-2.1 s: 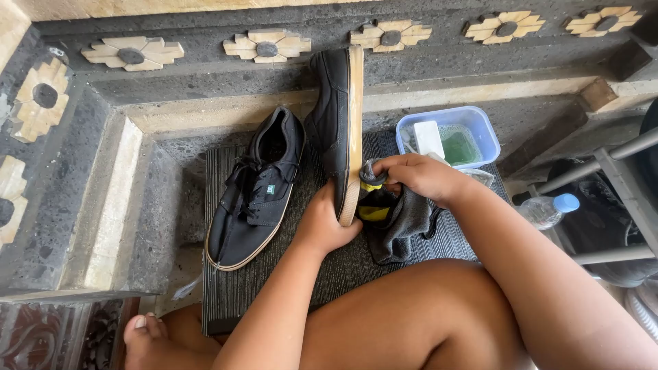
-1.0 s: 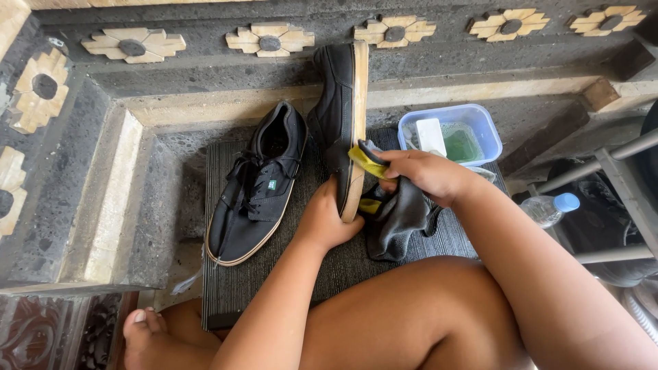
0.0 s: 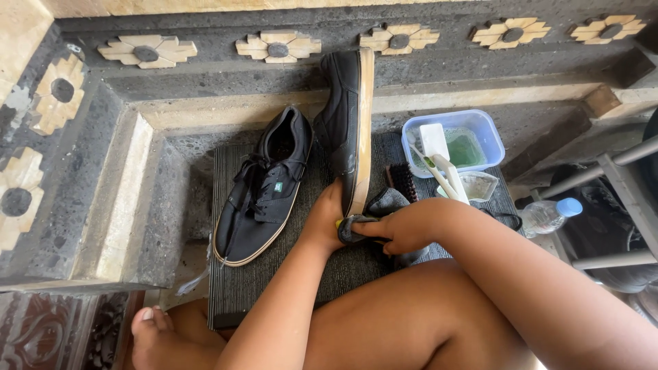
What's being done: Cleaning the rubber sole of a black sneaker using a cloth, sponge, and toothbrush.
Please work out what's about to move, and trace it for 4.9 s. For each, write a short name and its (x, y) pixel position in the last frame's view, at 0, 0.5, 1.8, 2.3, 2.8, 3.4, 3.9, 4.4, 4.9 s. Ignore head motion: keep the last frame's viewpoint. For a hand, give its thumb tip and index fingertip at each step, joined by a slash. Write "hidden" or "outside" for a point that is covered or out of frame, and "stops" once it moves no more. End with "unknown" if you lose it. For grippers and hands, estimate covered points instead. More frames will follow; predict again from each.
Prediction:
gray and yellow cleaning cloth: (380, 214) (376, 207) (397, 205) (385, 212) (391, 221) (394, 230) (392, 220) (389, 225) (391, 217)
left hand: (375, 228)/(354, 182) (374, 213)/(355, 181) (363, 197)/(358, 180) (331, 183)/(347, 178) (333, 187)/(341, 164) (369, 213)/(354, 184) (364, 213)/(352, 182) stops
right hand: (387, 248)/(351, 228) (393, 227)/(351, 224) (399, 174)/(367, 152) (390, 234)/(362, 238) (382, 206)/(375, 206) (368, 220)/(382, 230) (368, 203)/(375, 201) (360, 206)/(354, 210) (374, 181)/(352, 164)

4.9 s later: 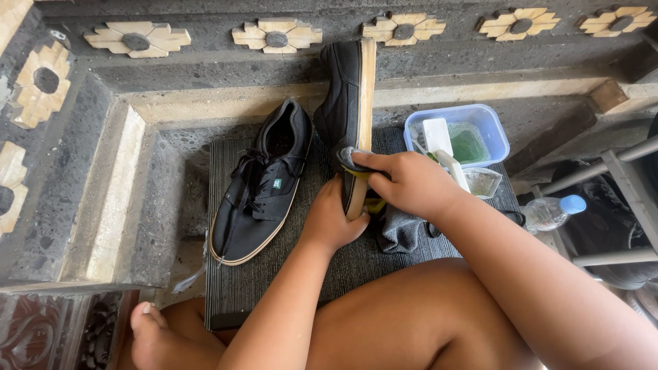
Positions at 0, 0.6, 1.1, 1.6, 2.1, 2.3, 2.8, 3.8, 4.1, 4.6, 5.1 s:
gray and yellow cleaning cloth: (396, 216) (395, 206) (395, 206) (395, 214) (392, 222) (393, 211) (392, 181) (395, 208) (393, 213) (392, 213) (387, 225)
right hand: (378, 179)/(355, 161) (377, 167)/(362, 147) (386, 157)/(364, 131) (375, 162)/(359, 137) (369, 183)/(345, 168) (378, 161)/(358, 139) (377, 111)/(362, 90) (379, 159)/(354, 142) (374, 170)/(350, 160) (370, 170)/(347, 157) (353, 175)/(334, 167)

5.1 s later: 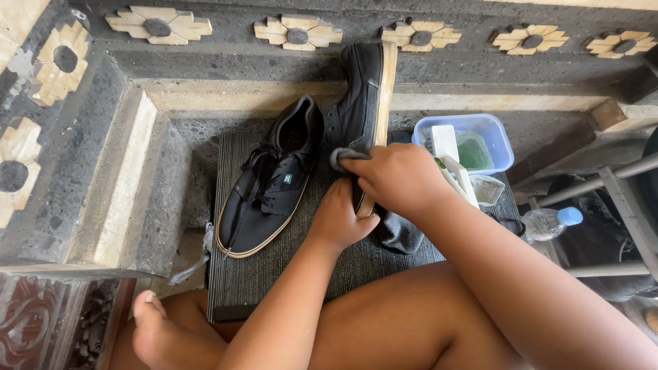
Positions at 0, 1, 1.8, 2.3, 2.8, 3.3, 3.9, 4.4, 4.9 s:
gray and yellow cleaning cloth: (397, 225) (332, 163) (406, 201) (409, 204) (409, 205) (407, 193) (406, 144) (407, 137) (414, 128)
left hand: (367, 216)/(357, 187) (372, 214)/(362, 184) (373, 214)/(357, 173) (372, 212)/(361, 178) (370, 212)/(359, 177) (371, 213)/(361, 180) (370, 213)/(367, 183) stops
right hand: (366, 174)/(347, 165) (345, 179)/(336, 169) (404, 162)/(386, 146) (405, 169)/(386, 159) (404, 165)/(382, 149) (396, 135)/(380, 120) (404, 61)/(383, 41) (411, 47)/(390, 31) (411, 45)/(375, 37)

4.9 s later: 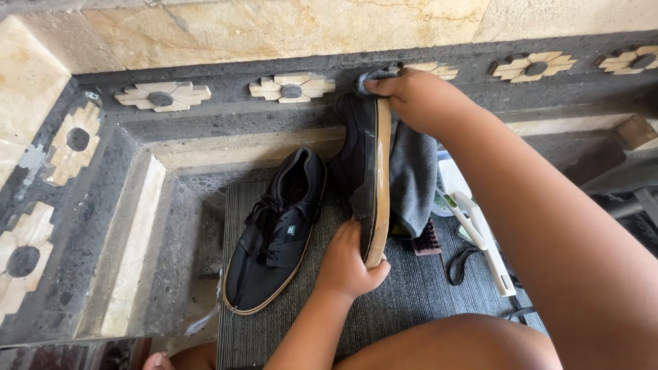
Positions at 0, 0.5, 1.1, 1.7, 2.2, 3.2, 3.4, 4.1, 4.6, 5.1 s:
gray and yellow cleaning cloth: (412, 170) (415, 184) (408, 182) (405, 190) (404, 190) (402, 209) (403, 219) (405, 168) (406, 162) (403, 172)
right hand: (400, 90)/(364, 84) (394, 123)/(364, 119) (373, 113)/(352, 114) (393, 120)/(382, 93) (367, 109)/(355, 102) (395, 176)/(377, 174) (407, 197)/(378, 187) (400, 107)/(386, 90) (400, 90)/(373, 77) (401, 103)/(376, 92)

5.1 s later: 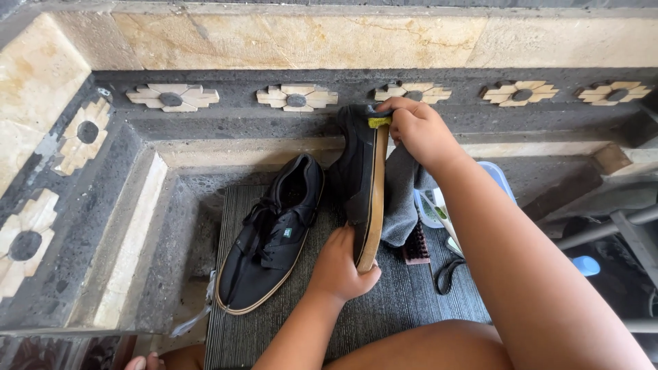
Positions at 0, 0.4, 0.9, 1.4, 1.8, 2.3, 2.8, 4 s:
gray and yellow cleaning cloth: (401, 185) (399, 209) (399, 211) (400, 206) (399, 215) (401, 201) (403, 218) (399, 281)
left hand: (371, 266)/(367, 232) (370, 264)/(365, 235) (371, 262)/(362, 232) (372, 263)/(362, 235) (371, 265)/(360, 233) (373, 264)/(362, 232) (370, 263)/(362, 232) (384, 275)/(359, 231)
right hand: (403, 120)/(380, 109) (399, 161)/(383, 133) (393, 163)/(389, 132) (399, 153)/(396, 119) (390, 163)/(369, 136) (400, 130)/(392, 104) (407, 171)/(390, 148) (399, 276)/(371, 284)

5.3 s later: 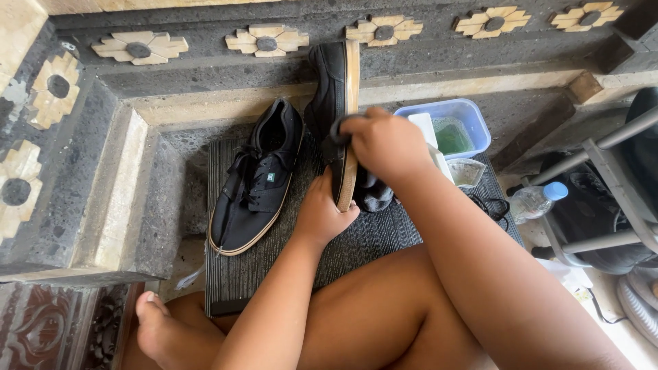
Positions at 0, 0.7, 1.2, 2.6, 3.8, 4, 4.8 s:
gray and yellow cleaning cloth: (373, 188) (381, 173) (382, 178) (380, 176) (381, 190) (379, 177) (379, 179)
right hand: (357, 132)/(345, 131) (387, 131)/(359, 115) (390, 153)/(358, 141) (379, 148)/(353, 126) (382, 170)/(350, 170) (381, 147)/(352, 130) (381, 145)/(354, 144)

